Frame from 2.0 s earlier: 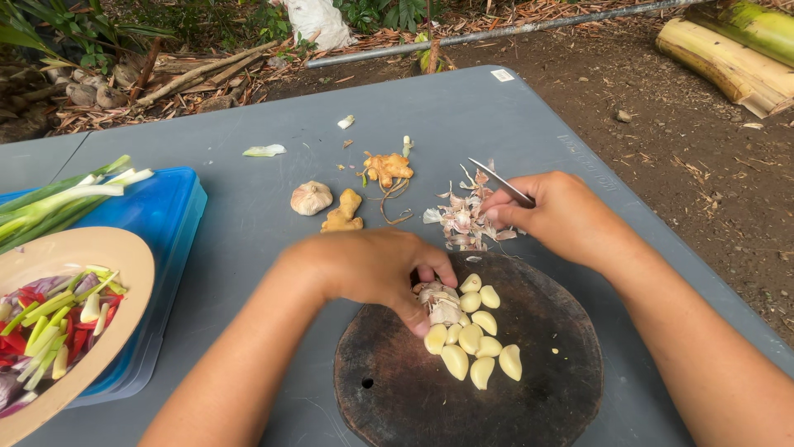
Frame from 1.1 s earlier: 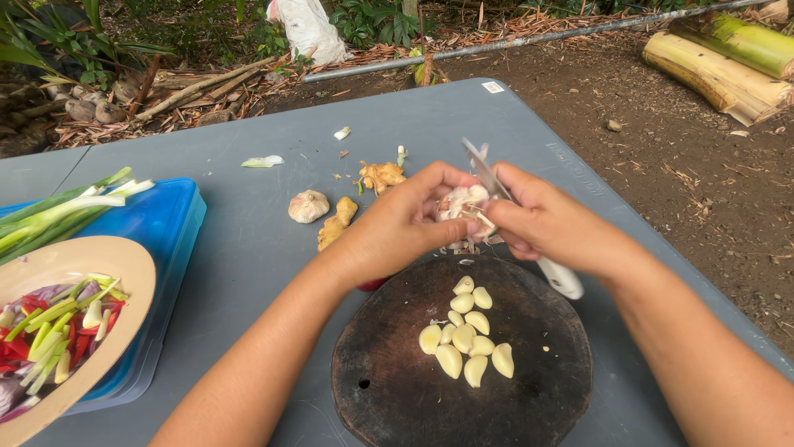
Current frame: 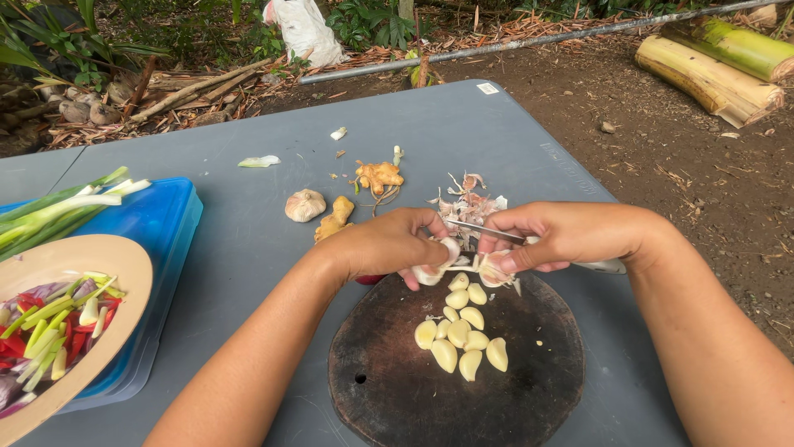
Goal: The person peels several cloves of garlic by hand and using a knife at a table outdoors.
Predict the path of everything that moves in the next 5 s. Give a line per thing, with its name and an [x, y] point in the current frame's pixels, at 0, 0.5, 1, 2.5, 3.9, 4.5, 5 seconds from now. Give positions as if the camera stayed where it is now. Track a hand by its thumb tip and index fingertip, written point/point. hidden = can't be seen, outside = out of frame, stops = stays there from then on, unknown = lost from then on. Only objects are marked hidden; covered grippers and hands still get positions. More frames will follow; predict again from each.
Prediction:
small knife with white handle: [531, 243] [534, 251] [511, 212] [507, 192] [446, 193] [454, 179] [450, 181]
partial garlic bulb: [435, 261] [461, 299] [462, 206] [436, 274] stops
pinkish garlic bulb section with stem: [496, 269] [498, 279] [488, 288] stops
plump garlic clove: hidden hidden hidden [465, 172] [445, 186] [449, 189] [448, 195]
left hand: [453, 256]/[446, 252] [460, 315]/[488, 311] [470, 201]/[462, 189] [457, 179]/[463, 190] [442, 203]/[436, 195] [455, 198]/[444, 191] [452, 203]/[441, 197]
right hand: [501, 268]/[486, 261] [493, 271]/[491, 269] [472, 194]/[464, 195] [476, 176]/[465, 133] [454, 200]/[439, 176] [469, 188]/[455, 212] [467, 196]/[446, 192]

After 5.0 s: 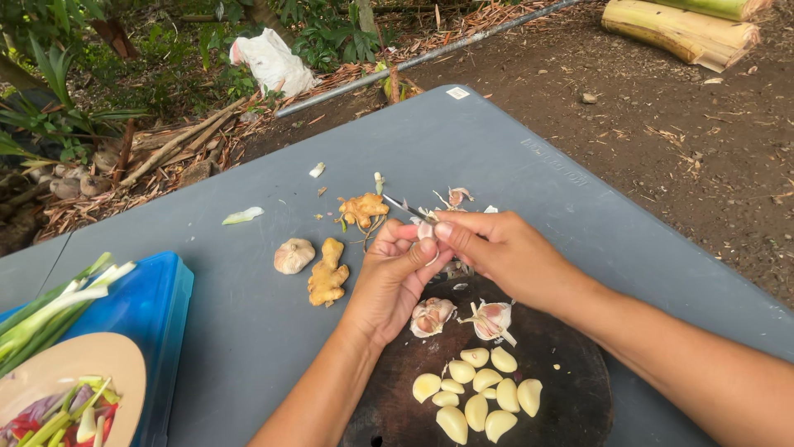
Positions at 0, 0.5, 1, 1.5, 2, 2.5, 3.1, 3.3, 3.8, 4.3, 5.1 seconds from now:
small knife with white handle: [424, 216] [466, 239] [476, 234] [468, 233] [426, 229] [423, 230] [423, 221] [472, 245] [481, 234] [431, 232] [473, 235]
plump garlic clove: [426, 232] [430, 222] [432, 236] [425, 225] [418, 219] [416, 219] [421, 228] [419, 226] [425, 230] [416, 221] [409, 220]
left hand: [430, 240]/[418, 235] [426, 240]/[424, 221] [416, 236]/[424, 225] [414, 234]/[413, 220] [407, 232]/[406, 217] [406, 232]/[406, 214] [410, 231]/[410, 219] [410, 232]/[411, 216] [420, 238]/[416, 220] [416, 236]/[403, 214] [403, 228]/[406, 207]
right hand: [445, 231]/[423, 227] [450, 216]/[423, 217] [455, 202]/[437, 226] [457, 218]/[436, 200] [441, 245]/[426, 211] [436, 246]/[423, 210] [440, 232]/[425, 214] [448, 225]/[427, 214] [454, 211]/[432, 203] [438, 243]/[417, 209] [450, 213]/[422, 201]

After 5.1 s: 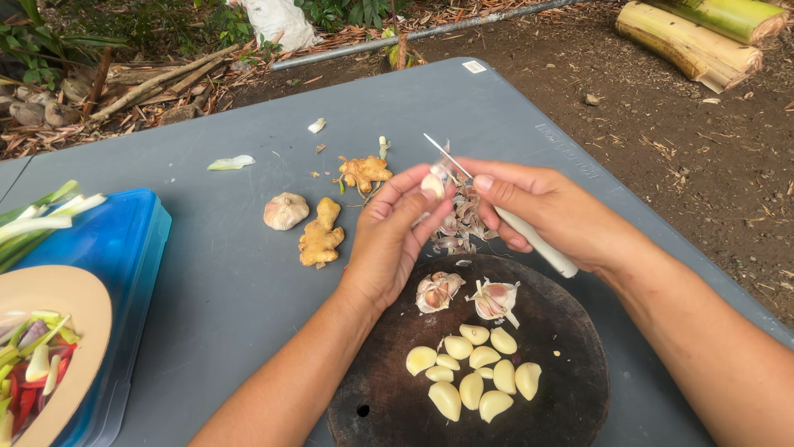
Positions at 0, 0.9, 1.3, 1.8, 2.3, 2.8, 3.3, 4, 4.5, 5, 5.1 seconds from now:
small knife with white handle: [501, 210] [506, 209] [454, 200] [500, 217] [496, 221] [509, 205] [510, 206] [447, 196] [511, 200] [460, 199] [460, 200]
left hand: [427, 193]/[430, 173] [423, 199]/[436, 175] [433, 205]/[427, 178] [424, 200]/[431, 179] [430, 195]/[435, 176] [428, 199]/[441, 171] [422, 195]/[430, 184] [418, 194]/[419, 185] [427, 198]/[441, 177] [422, 192]/[429, 185] [422, 194]/[431, 184]
right hand: [483, 182]/[450, 167] [483, 182]/[453, 168] [463, 212]/[442, 181] [478, 190]/[450, 177] [471, 195]/[443, 177] [491, 171]/[460, 175] [488, 178]/[460, 157] [462, 213]/[440, 176] [491, 180]/[471, 158] [473, 213]/[445, 177] [469, 215]/[441, 181]

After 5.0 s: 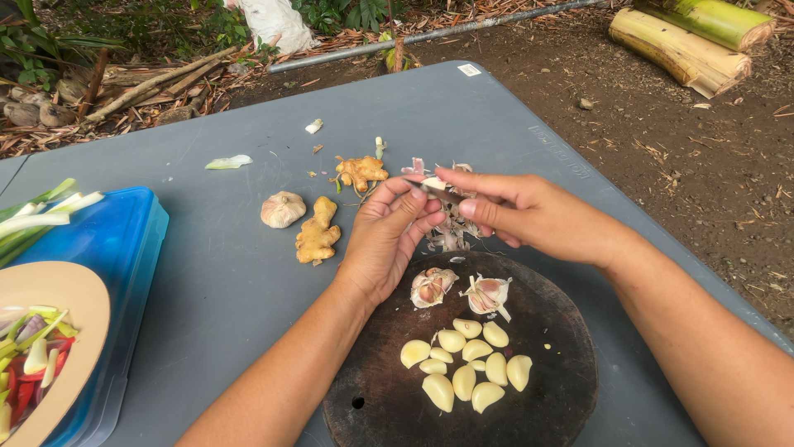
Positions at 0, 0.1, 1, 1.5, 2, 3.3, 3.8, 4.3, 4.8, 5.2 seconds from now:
small knife with white handle: [454, 196] [454, 197] [511, 204] [530, 222] [507, 251] [485, 186] [505, 189] [502, 216] [498, 230] [488, 242]
partial garlic bulb: [432, 287] [432, 287] [432, 287] [435, 299] [435, 296] [454, 207] [457, 212] [418, 221] hidden hidden
plump garlic clove: [434, 184] [434, 184] [432, 198] [409, 290] [402, 328] stops
slim garlic clove: hidden hidden hidden hidden hidden hidden [474, 188] [468, 218] [456, 230] [418, 242]
pink-skinned garlic clove: hidden hidden hidden hidden hidden hidden hidden hidden [464, 242] [448, 279]
left hand: [417, 189]/[424, 182] [417, 192]/[426, 181] [416, 195]/[433, 184] [424, 274]/[428, 282] [421, 298]/[437, 274] [458, 216]/[460, 190] [457, 212]/[460, 205] [433, 245]/[428, 218] [450, 236]/[449, 233] [411, 233]/[426, 229]
right hand: [467, 209]/[439, 174] [462, 211]/[435, 178] [489, 177]/[460, 168] [489, 218]/[470, 221] [487, 294]/[485, 285] [467, 205]/[472, 194] [489, 176]/[467, 192] [474, 203]/[475, 229] [462, 225]/[458, 245] [458, 271]/[454, 270]

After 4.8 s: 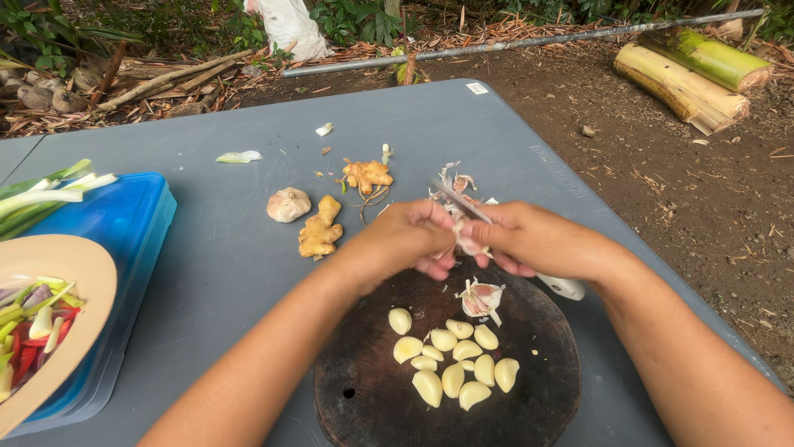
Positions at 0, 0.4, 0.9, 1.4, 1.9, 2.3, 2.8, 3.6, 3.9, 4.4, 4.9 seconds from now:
small knife with white handle: [502, 236] [491, 247] [485, 220] [505, 195] [491, 219] [490, 222] [497, 203] [495, 225] [499, 208] [502, 222] [493, 225]
slim garlic clove: [462, 233] [424, 242] [444, 235] [457, 246] [450, 230] [452, 234] [454, 243] [454, 232] [458, 240] [449, 230] [451, 234]
pink-skinned garlic clove: [470, 243] [452, 278] [458, 270] [458, 270] [458, 270] [458, 270] hidden hidden hidden hidden hidden
left hand: [455, 239]/[455, 237] [418, 233]/[432, 231] [434, 224]/[442, 225] [445, 235]/[460, 231] [435, 228]/[442, 221] [435, 230]/[444, 226] [446, 236]/[459, 227] [438, 229]/[440, 223] [449, 240]/[458, 224] [441, 236]/[447, 219] [442, 235]/[455, 220]
right hand: [469, 229]/[462, 248] [461, 273]/[456, 272] [457, 235]/[451, 228] [481, 203]/[485, 198] [471, 235]/[463, 223] [470, 237]/[461, 224] [479, 218]/[480, 218] [474, 240]/[472, 228] [479, 226]/[479, 222] [467, 234]/[461, 233] [464, 237]/[463, 242]

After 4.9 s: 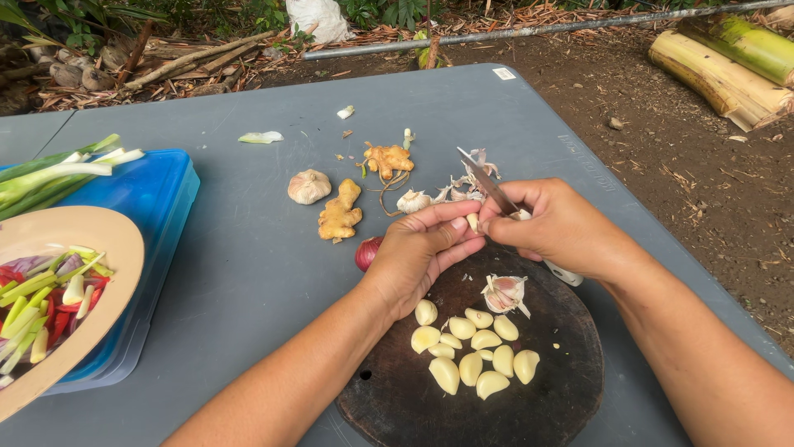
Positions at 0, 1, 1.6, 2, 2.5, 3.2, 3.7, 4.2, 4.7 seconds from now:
small knife with white handle: [517, 214] [521, 214] [538, 181] [530, 196] [520, 191] [485, 201] [529, 214] [540, 224] [536, 249]
slim garlic clove: [473, 221] [468, 215] [477, 220] [484, 211] [469, 205] [455, 195] [462, 188] [468, 212] [454, 304]
left hand: [463, 222]/[476, 208] [461, 218]/[453, 208] [471, 225]/[478, 208] [472, 218]/[477, 209] [453, 205]/[458, 204] [450, 205]/[444, 201] [447, 198]/[456, 184] [464, 217]/[468, 204] [448, 296]/[462, 294]
right hand: [486, 225]/[485, 230] [486, 227]/[477, 219] [508, 195]/[508, 195] [495, 208]/[491, 210] [488, 191]/[492, 204] [488, 203]/[462, 183] [510, 178]/[475, 180] [500, 203]/[493, 231] [503, 294]/[490, 279]

